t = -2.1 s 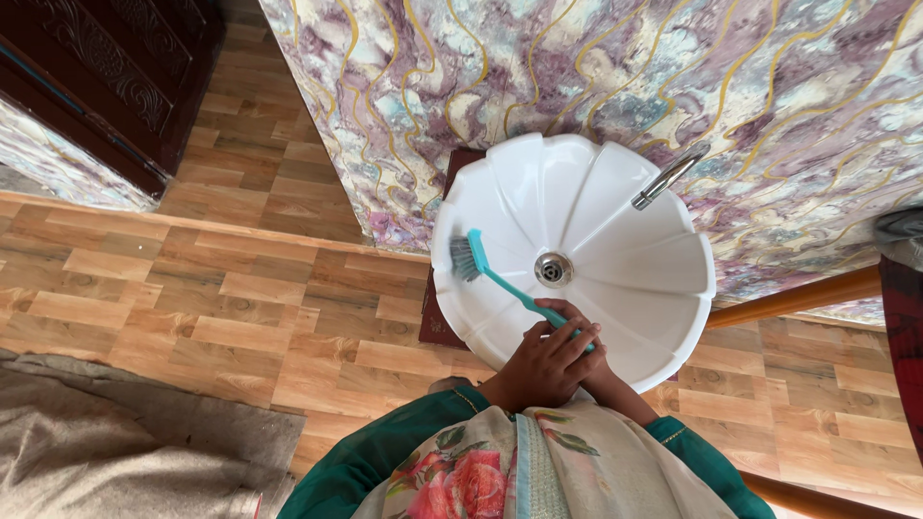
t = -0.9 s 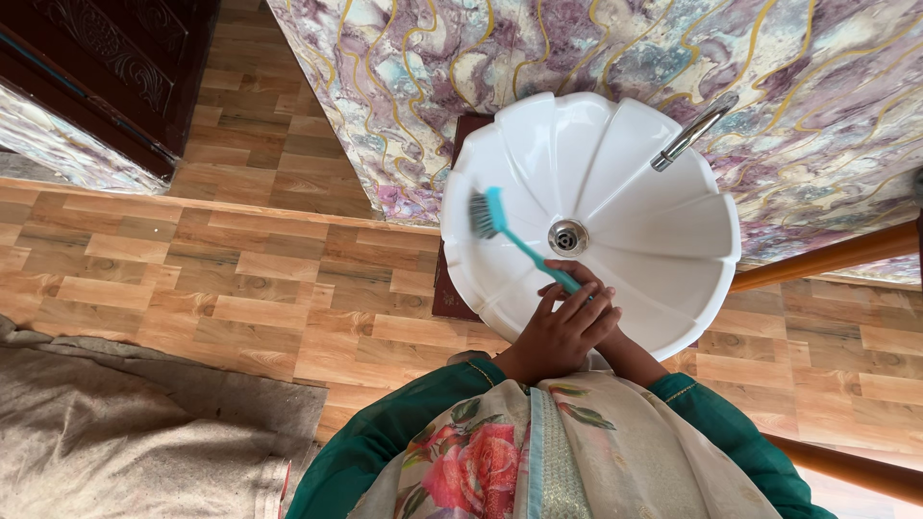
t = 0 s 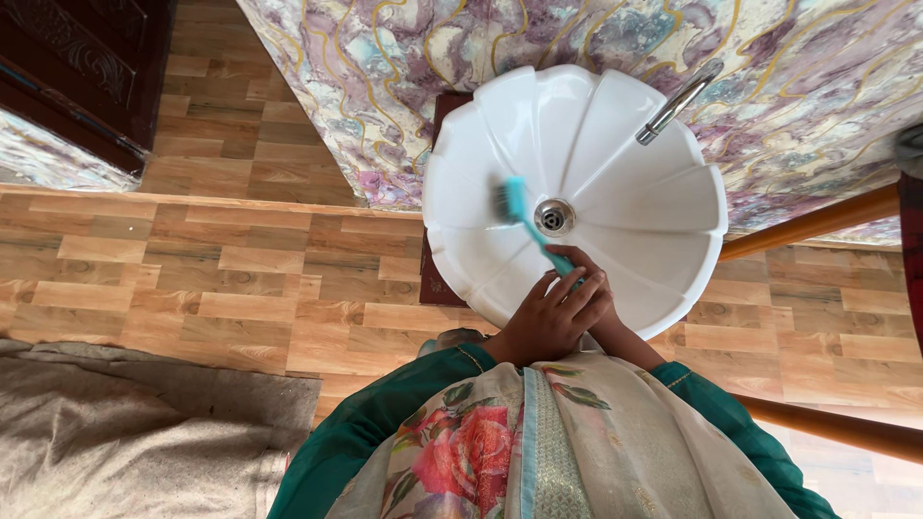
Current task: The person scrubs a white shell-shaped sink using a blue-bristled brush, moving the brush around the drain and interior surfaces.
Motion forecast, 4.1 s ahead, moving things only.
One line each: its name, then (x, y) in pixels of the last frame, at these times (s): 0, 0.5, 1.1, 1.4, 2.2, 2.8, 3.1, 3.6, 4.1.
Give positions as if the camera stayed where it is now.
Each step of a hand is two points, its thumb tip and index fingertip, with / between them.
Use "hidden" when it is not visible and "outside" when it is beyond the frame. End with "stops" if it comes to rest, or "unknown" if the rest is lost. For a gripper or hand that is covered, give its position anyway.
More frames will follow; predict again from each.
turquoise scrub brush: (538, 239) (527, 242) (518, 245) (521, 248) (527, 257) (546, 256) (559, 253) (529, 267) (549, 252)
left hand: (588, 318)/(605, 294) (593, 322)/(608, 300) (594, 325)/(607, 299) (592, 325)/(609, 298) (595, 326)/(613, 305) (593, 326)/(612, 304) (594, 331)/(609, 307) (590, 333)/(612, 316) (588, 328)/(604, 310)
right hand: (555, 274)/(549, 249) (562, 270)/(547, 258) (557, 281)/(546, 263) (559, 282)/(546, 266) (561, 294)/(552, 276) (563, 299)/(558, 277) (570, 304)/(569, 276) (576, 304)/(557, 278) (564, 291)/(557, 268)

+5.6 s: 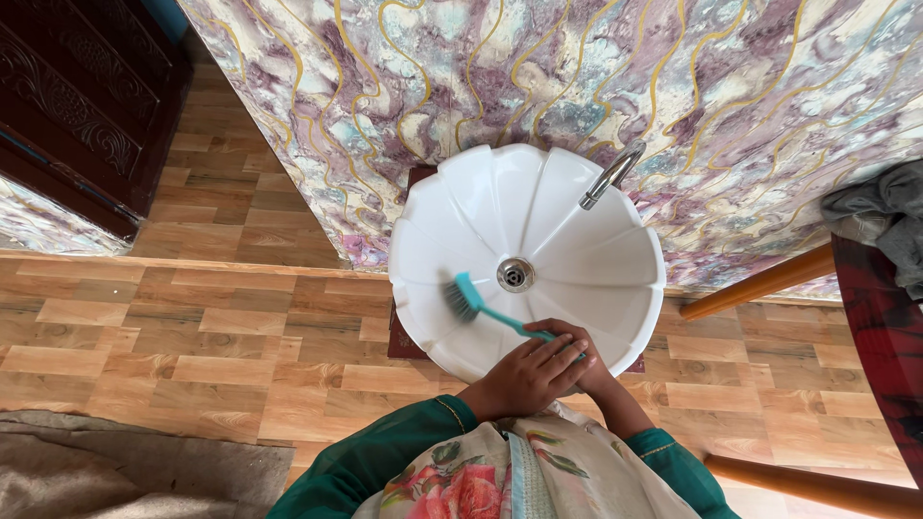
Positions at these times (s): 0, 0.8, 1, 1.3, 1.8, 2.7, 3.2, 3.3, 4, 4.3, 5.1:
left hand: (567, 378)/(589, 355) (571, 385)/(591, 367) (569, 388)/(590, 365) (571, 386)/(589, 366) (567, 386)/(587, 361) (558, 390)/(576, 374) (560, 395)/(581, 383) (560, 394)/(578, 381) (564, 380)/(580, 354) stops
right hand: (541, 357)/(527, 331) (540, 365)/(529, 336) (538, 366)/(534, 331) (540, 364)/(530, 335) (541, 350)/(535, 323) (545, 365)/(530, 337) (548, 377)/(528, 344) (544, 373)/(524, 339) (539, 353)/(519, 336) stops

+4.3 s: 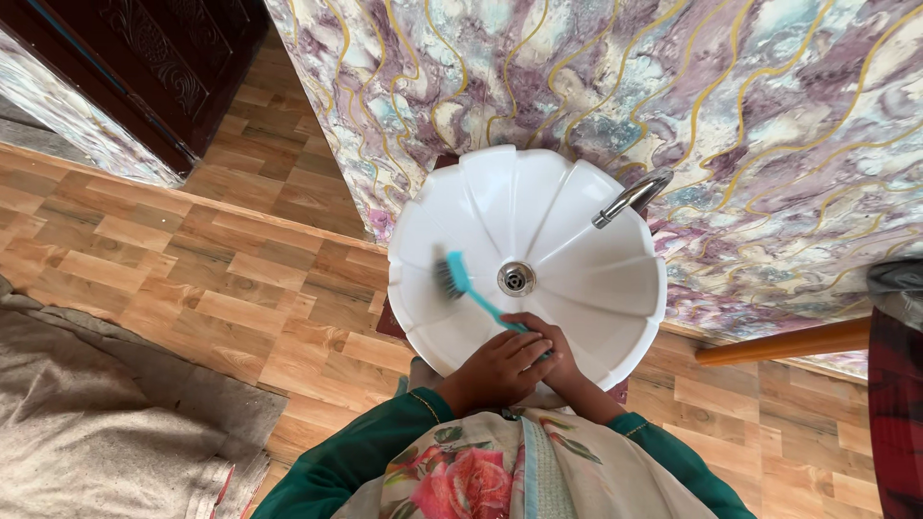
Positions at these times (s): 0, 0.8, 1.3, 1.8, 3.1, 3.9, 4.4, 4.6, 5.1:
turquoise scrub brush: (490, 310) (492, 312) (519, 300) (511, 300) (507, 296) (468, 262) (458, 274) (520, 309) (487, 300)
left hand: (533, 372)/(557, 353) (533, 376)/(559, 358) (534, 368)/(558, 351) (537, 366)/(555, 350) (529, 365)/(547, 353) (469, 358)/(491, 350) (459, 380)/(487, 373) (471, 376)/(497, 370) (468, 369)/(494, 369)
right hand: (516, 343)/(502, 320) (516, 343)/(502, 322) (520, 338)/(514, 313) (519, 340)/(513, 310) (519, 337)/(514, 308) (467, 314)/(475, 285) (471, 319)/(467, 299) (487, 353)/(504, 321) (474, 345)/(480, 315)

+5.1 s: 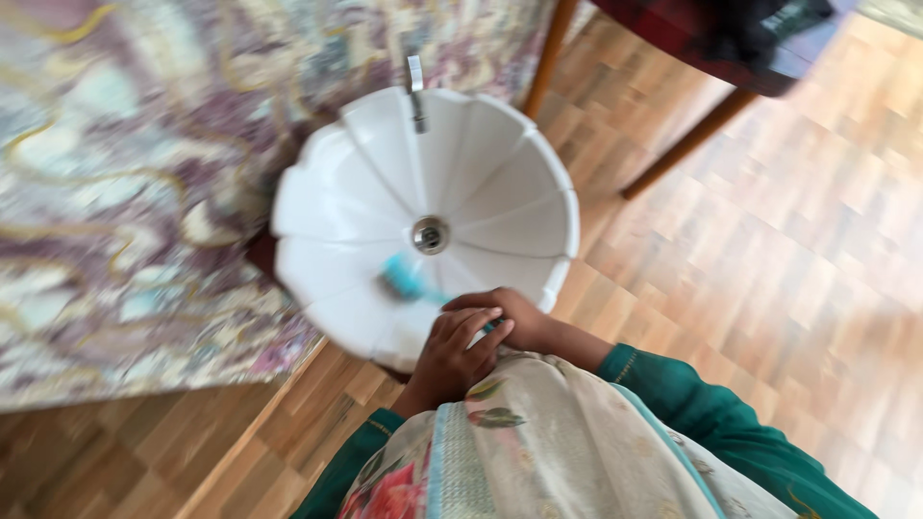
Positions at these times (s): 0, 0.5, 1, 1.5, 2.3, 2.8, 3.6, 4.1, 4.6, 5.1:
turquoise scrub brush: (437, 298) (447, 297) (436, 304) (420, 335) (429, 303) (420, 324) (408, 354) (414, 311) (412, 289) (401, 315)
left hand: (494, 346)/(507, 323) (496, 352)/(508, 327) (487, 338)/(503, 312) (493, 344)/(508, 322) (543, 358)/(543, 346) (498, 381)/(498, 370) (486, 319)/(480, 299) (483, 325)/(483, 300) (487, 321)/(481, 300) (472, 318)/(474, 292)
right hand: (474, 330)/(448, 311) (480, 336)/(456, 311) (469, 328)/(448, 311) (467, 340)/(444, 325) (461, 296)/(433, 292) (457, 307)/(428, 312) (458, 325)/(423, 332) (460, 310)/(424, 300) (458, 304)/(423, 283) (447, 308)/(411, 304)

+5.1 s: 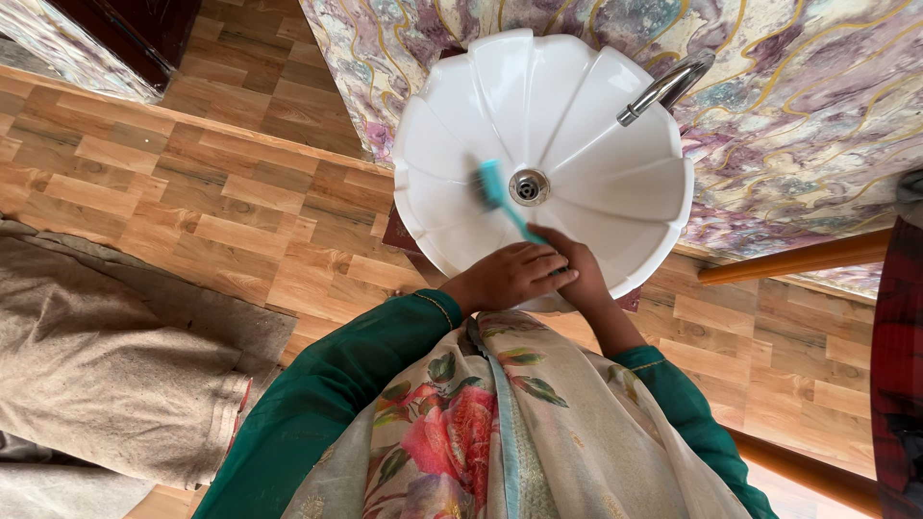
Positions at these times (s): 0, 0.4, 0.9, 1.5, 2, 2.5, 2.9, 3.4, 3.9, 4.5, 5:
turquoise scrub brush: (518, 221) (515, 219) (511, 215) (491, 226) (471, 213) (474, 186) (473, 185) (460, 175) (480, 171) (477, 171) (484, 161)
left hand: (546, 284)/(575, 273) (540, 258)/(559, 233) (524, 252)/(534, 229) (528, 277)/(527, 257) (503, 275)/(505, 257) (485, 247)/(496, 225) (480, 242)/(493, 216) (481, 243)/(492, 219) (481, 223)/(495, 203) (481, 220)/(495, 200) (487, 215)/(501, 195)
right hand: (542, 258)/(529, 225) (554, 262)/(550, 240) (540, 267)/(549, 248) (533, 278)/(541, 265) (511, 272)/(520, 266) (487, 250)/(500, 238) (482, 245)/(496, 236) (479, 237)/(492, 227) (479, 226)/(494, 212) (477, 223)/(492, 207) (483, 216)/(496, 202)

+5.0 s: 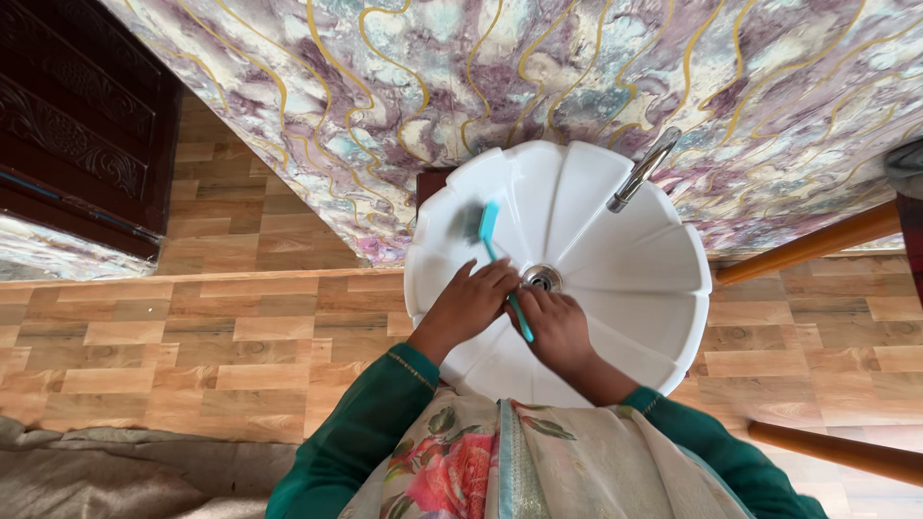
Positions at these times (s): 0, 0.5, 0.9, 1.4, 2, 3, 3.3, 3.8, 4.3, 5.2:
turquoise scrub brush: (495, 258) (490, 252) (498, 260) (502, 275) (493, 256) (488, 254) (537, 286) (525, 272) (515, 259) (474, 282)
left hand: (510, 304)/(517, 282) (505, 303)/(513, 278) (515, 315)/(520, 284) (528, 326)/(528, 294) (521, 311)/(522, 269) (538, 286)/(516, 254) (580, 315)/(561, 281) (565, 309)/(546, 270) (552, 293)/(540, 261) (499, 312)/(497, 290)
right hand: (510, 310)/(518, 294) (508, 311)/(517, 291) (516, 320)/(522, 299) (534, 331)/(539, 297) (537, 298)/(535, 272) (545, 281)/(531, 257) (589, 310)/(574, 287) (565, 293)/(554, 268) (553, 281)/(545, 257) (514, 315)/(505, 296)

